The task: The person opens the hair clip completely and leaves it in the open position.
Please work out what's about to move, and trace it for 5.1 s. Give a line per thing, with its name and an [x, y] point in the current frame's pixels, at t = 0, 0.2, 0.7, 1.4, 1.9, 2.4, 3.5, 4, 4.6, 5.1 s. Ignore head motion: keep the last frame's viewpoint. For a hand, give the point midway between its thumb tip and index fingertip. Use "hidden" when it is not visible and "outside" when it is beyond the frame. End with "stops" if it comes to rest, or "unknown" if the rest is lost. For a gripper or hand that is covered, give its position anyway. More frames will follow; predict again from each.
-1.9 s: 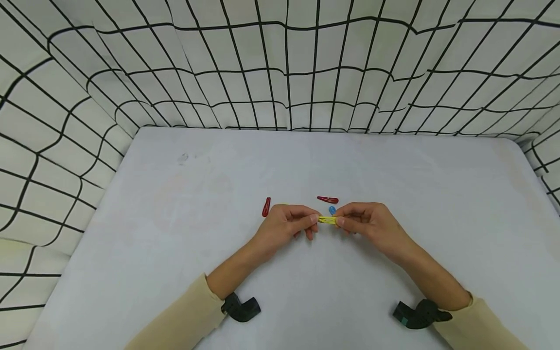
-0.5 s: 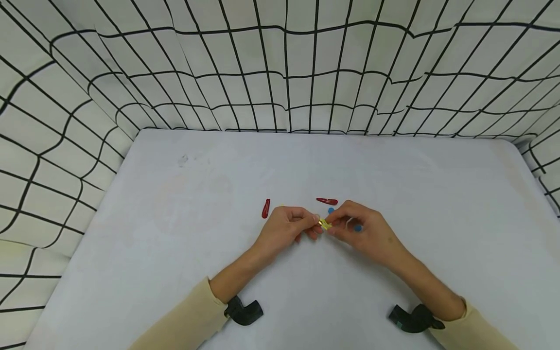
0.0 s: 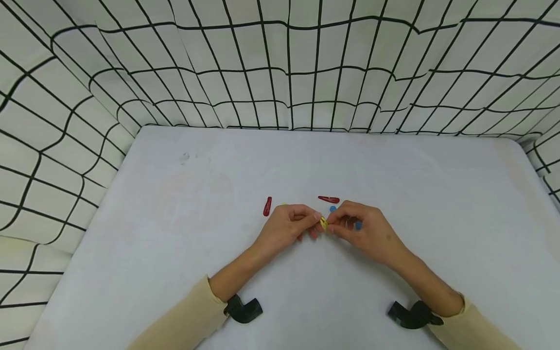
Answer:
yellow snap hair clip: [324, 224] [323, 221] [319, 214] [311, 209] [303, 207] [298, 208] [302, 207] stops
left hand: [312, 220] [310, 219] [306, 221] [298, 221] [291, 224] [288, 225] [293, 219] [302, 218] [312, 219] [315, 223]
right hand: [317, 228] [317, 225] [314, 218] [304, 210] [296, 208] [292, 209] [307, 205] [325, 203] [330, 213] [328, 218]

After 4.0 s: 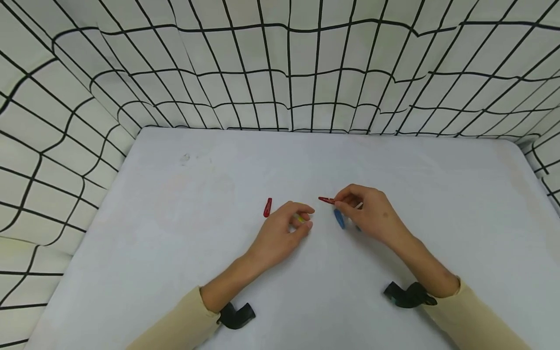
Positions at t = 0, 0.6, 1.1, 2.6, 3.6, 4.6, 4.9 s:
left hand: [302, 219] [312, 220] [315, 224] stops
right hand: [325, 205] [330, 214] [328, 219] [328, 222] [330, 218] stops

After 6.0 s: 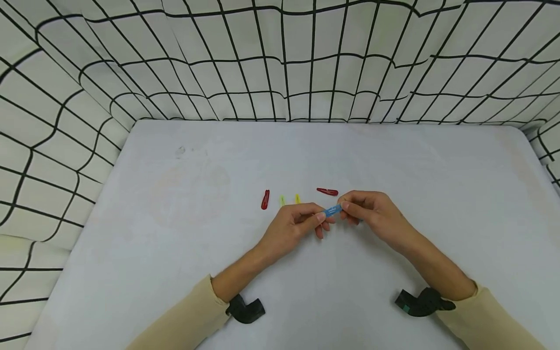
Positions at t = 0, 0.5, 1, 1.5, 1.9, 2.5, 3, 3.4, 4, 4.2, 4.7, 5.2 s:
blue snap hair clip: [333, 211] [332, 205] [329, 205] [329, 207] [329, 210] [323, 210] [317, 212] [314, 211] stops
left hand: [317, 220] [319, 214] [318, 214] [320, 220] [314, 212] [309, 217] [305, 220] [301, 220] [299, 219] [299, 219] [304, 214] [307, 210]
right hand: [329, 209] [330, 200] [326, 205] [324, 205] [324, 205] [314, 203] [307, 206] [303, 205] [302, 203] [308, 199] [325, 191] [321, 193]

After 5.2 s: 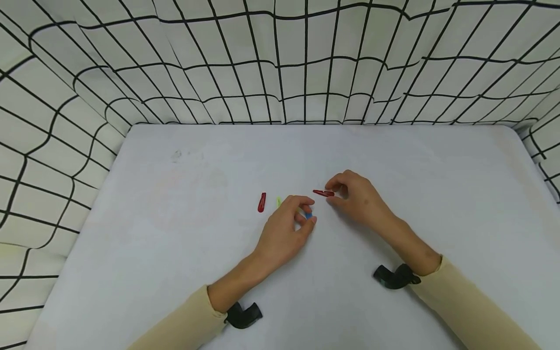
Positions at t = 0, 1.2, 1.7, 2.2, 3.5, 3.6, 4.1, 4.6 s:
red snap hair clip: [324, 193] [326, 197] [324, 203] [324, 203] [328, 206] stops
left hand: [303, 211] [306, 202] [306, 205] [307, 205] [309, 206] [309, 206] [308, 203] [309, 197]
right hand: [317, 194] [322, 202] [320, 205] [321, 205] [324, 207] stops

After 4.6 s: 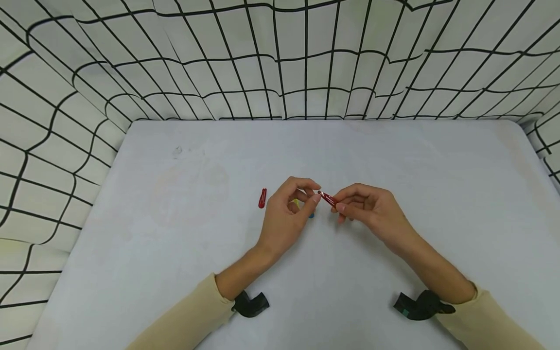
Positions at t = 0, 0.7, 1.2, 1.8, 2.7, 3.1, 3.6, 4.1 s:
red snap hair clip: [328, 199] [331, 202] [332, 201] [330, 205] [327, 208] [326, 209] [325, 211] [326, 215]
left hand: [309, 193] [316, 198] [316, 197] [318, 195] [317, 202] [316, 200] [315, 202] [318, 197]

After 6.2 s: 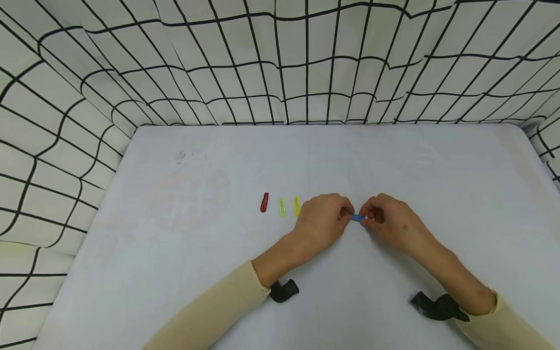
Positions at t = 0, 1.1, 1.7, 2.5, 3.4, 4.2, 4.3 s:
blue snap hair clip: [357, 218] [355, 207] [354, 208] [352, 208] stops
left hand: [339, 216] [334, 208] stops

